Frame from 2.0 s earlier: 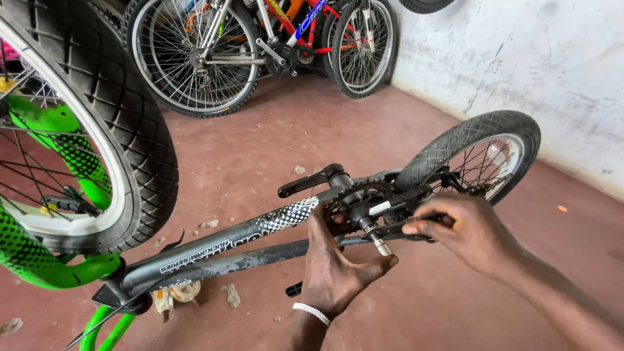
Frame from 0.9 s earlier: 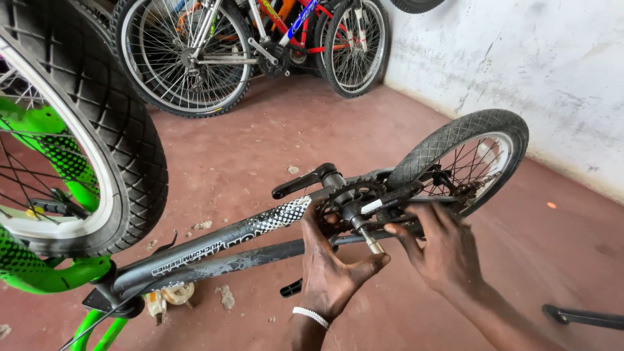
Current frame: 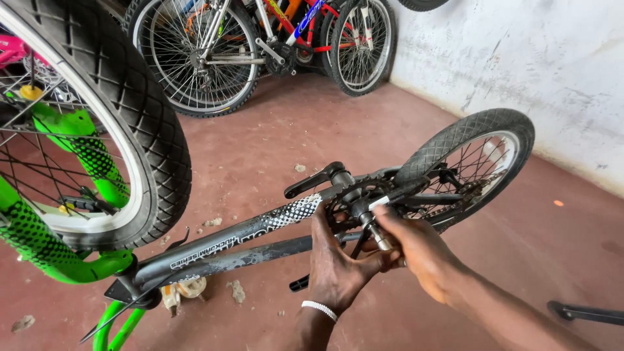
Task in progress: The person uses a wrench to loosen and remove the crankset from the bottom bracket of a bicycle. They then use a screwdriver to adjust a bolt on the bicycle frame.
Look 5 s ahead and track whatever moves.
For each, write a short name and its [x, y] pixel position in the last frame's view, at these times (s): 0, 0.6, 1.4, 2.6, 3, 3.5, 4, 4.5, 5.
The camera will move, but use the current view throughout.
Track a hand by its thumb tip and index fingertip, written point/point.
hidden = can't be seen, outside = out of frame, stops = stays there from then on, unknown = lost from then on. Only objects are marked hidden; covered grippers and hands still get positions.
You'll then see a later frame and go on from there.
metal wrench: [362, 242] [352, 240] [379, 224] [341, 243] [349, 249] [356, 226] [329, 240] [344, 215] [358, 201]
silver crank puller: [380, 238] [369, 219] hidden [363, 215] [365, 216] [380, 232] stops
grey bicycle with green fork: [277, 222] [277, 222] [285, 211] [255, 224] [284, 218] [288, 213] [292, 209] [301, 207] [302, 205]
black crank arm: [311, 180] [311, 180] [311, 180] [339, 140] [324, 160] [312, 176] stops
left hand: [397, 254]/[331, 200] [369, 252]/[344, 210] [442, 186]/[453, 174] [329, 197]/[329, 200] [312, 157]/[326, 125] [295, 162]/[300, 171] [299, 167]/[297, 196] [303, 176]/[302, 182] [300, 175]/[299, 189]
right hand: [378, 208]/[375, 242] [366, 219]/[372, 248] [370, 224]/[357, 233] [362, 218]/[355, 224] [361, 227]/[362, 231] [364, 229]/[379, 215] [375, 213]/[343, 232] [374, 213]/[380, 220] [351, 208]/[367, 214]

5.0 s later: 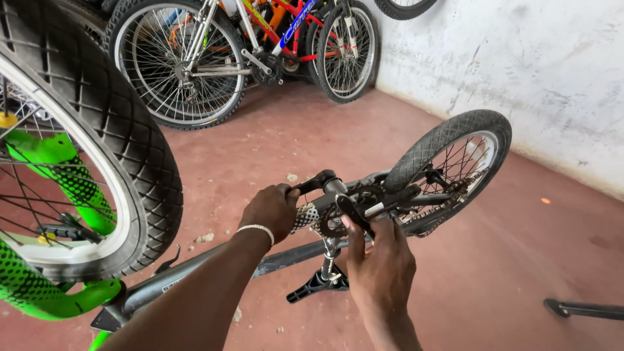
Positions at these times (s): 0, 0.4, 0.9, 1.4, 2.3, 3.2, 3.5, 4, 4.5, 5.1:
metal wrench: [355, 215] [374, 235] [344, 253] [336, 222] [381, 233] [314, 226] [310, 195] [337, 213] [335, 166] [324, 179]
silver crank puller: [379, 245] [377, 242] [373, 244] [374, 243] [375, 241] [344, 208] [340, 217] [343, 211] hidden hidden
grey bicycle with green fork: [297, 220] [295, 218] [295, 220] [294, 221] [297, 222] [274, 197] stops
black crank arm: [308, 185] [307, 185] [307, 185] [308, 186] [309, 187] [272, 169] stops
left hand: [295, 190]/[293, 203] [295, 187]/[290, 204] [295, 190]/[292, 202] [298, 194]/[289, 197] [301, 197]/[290, 202] [258, 184]/[260, 181] stops
right hand: [348, 223]/[365, 229] [379, 224]/[374, 224] [340, 269]/[332, 258] [331, 229]/[332, 243] [406, 222]/[379, 228] [315, 238]/[293, 248] [276, 193]/[283, 193] [357, 182]/[350, 180] [334, 186]/[358, 167] [322, 202]/[331, 192]

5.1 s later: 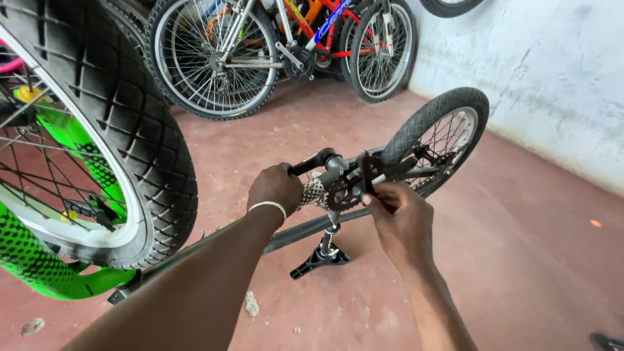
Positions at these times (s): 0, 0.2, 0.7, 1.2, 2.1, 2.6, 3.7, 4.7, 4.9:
metal wrench: [367, 175] [373, 171] [364, 216] [344, 235] [336, 229] [377, 212] [382, 210] [365, 211] [367, 214]
grey bicycle with green fork: [308, 194] [307, 195] [309, 193] [310, 194] [308, 200] [308, 198] [304, 198] [297, 199] [299, 201]
black crank arm: [307, 165] [307, 166] [309, 165] [316, 163] [326, 160] [325, 158] [328, 161] hidden hidden
left hand: [294, 178]/[294, 176] [292, 179]/[292, 177] [297, 179]/[295, 180] [309, 170]/[293, 184] [314, 148]/[311, 174] [311, 146]/[310, 172] [341, 147]/[314, 179] [335, 146]/[298, 177] [335, 145]/[301, 179]
right hand: [364, 200]/[373, 189] [362, 195]/[370, 188] [368, 223]/[358, 224] [359, 209]/[348, 228] [370, 201]/[335, 222] [381, 219]/[360, 219] [368, 211]/[373, 204] [365, 211]/[363, 204] [368, 213]/[366, 206]

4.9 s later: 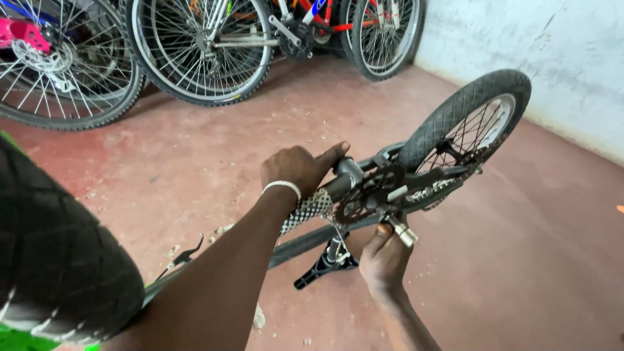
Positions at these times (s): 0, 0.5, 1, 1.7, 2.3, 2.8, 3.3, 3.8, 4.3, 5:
metal wrench: [385, 222] [385, 220] [381, 221] [376, 217] [373, 213] [381, 211] [377, 214] [371, 214] [387, 229] [403, 208]
silver crank puller: [403, 232] [403, 228] [401, 227] [394, 218] [387, 218] [391, 220] [392, 223] [389, 226] [393, 220] [389, 220]
grey bicycle with green fork: [305, 211] [239, 249] [254, 249] [252, 241] [283, 211] [296, 199] [293, 199] [292, 201] [297, 197] [296, 197]
black crank arm: hidden [305, 159] [309, 149] [309, 149] [329, 149] [324, 152] [323, 150] [319, 151] [322, 148] [312, 154]
left hand: [347, 143]/[307, 184] [317, 185]/[289, 167] outside outside [341, 85]/[324, 119] [334, 142]/[302, 177] [334, 145]/[293, 166] [332, 142]/[292, 169] [334, 142]/[291, 168] [295, 158]/[292, 163]
right hand: [387, 223]/[383, 211] [380, 229]/[372, 231] [375, 232]/[365, 245] [368, 226]/[355, 235] [365, 227]/[352, 220] [379, 218]/[380, 209] [379, 210]/[372, 210] [369, 217]/[358, 219] [375, 228]/[376, 223] [409, 214]/[417, 214]

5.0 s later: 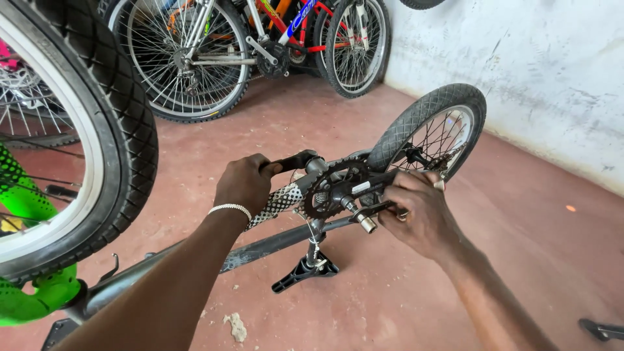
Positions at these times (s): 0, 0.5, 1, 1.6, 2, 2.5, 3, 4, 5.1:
metal wrench: [375, 209] [376, 201] [359, 233] [373, 206] [356, 180] [350, 192] [328, 214] [356, 172] [361, 196]
black crank arm: [291, 163] [290, 163] [287, 167] [287, 166] [288, 164] [287, 164] [288, 163] [290, 157] [309, 160]
left hand: [274, 166]/[271, 171] [268, 168]/[274, 169] [262, 173]/[272, 175] [265, 172]/[271, 175] [264, 172]/[271, 173] [264, 172]/[271, 173] [263, 170]/[272, 171] [274, 162]/[277, 165] [292, 165]/[288, 162]
right hand: [381, 214]/[388, 213] [386, 197]/[384, 199] [340, 248]/[351, 253] [369, 234]/[389, 187] [343, 240]/[352, 191] [347, 241]/[349, 198] [345, 250]/[335, 222] [334, 187]/[350, 201] [380, 199]/[397, 212]

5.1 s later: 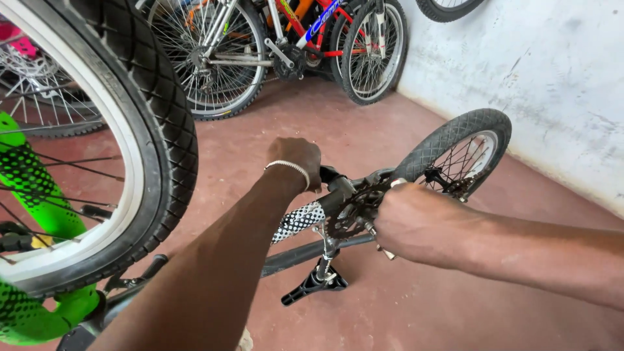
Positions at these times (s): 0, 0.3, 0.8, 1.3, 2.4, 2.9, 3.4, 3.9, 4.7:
metal wrench: [382, 219] [387, 237] [388, 241] [387, 245] [393, 243] [390, 248] [341, 274] [377, 227] [409, 230]
grey bicycle with green fork: [295, 221] [291, 225] [290, 228] [286, 231] [293, 226] [292, 229] [299, 221] [291, 223] [292, 221]
black crank arm: [327, 175] [322, 177] [320, 177] [327, 180] [325, 177] [325, 178] [324, 175] [320, 177] [309, 182]
left hand: [310, 179]/[305, 176] [308, 186]/[304, 181] [307, 190]/[300, 189] [316, 190]/[307, 179] [311, 183]/[308, 184] [311, 175]/[303, 186] [320, 172]/[306, 181] [309, 186]/[307, 198] [284, 190]/[289, 190]
right hand: [402, 225]/[419, 239] [405, 227]/[424, 234] [392, 241]/[402, 219] [395, 231]/[410, 222] [388, 243]/[411, 229] [374, 260]/[394, 245] [392, 242]/[345, 263] [354, 280]/[373, 226] [406, 258]/[409, 216]

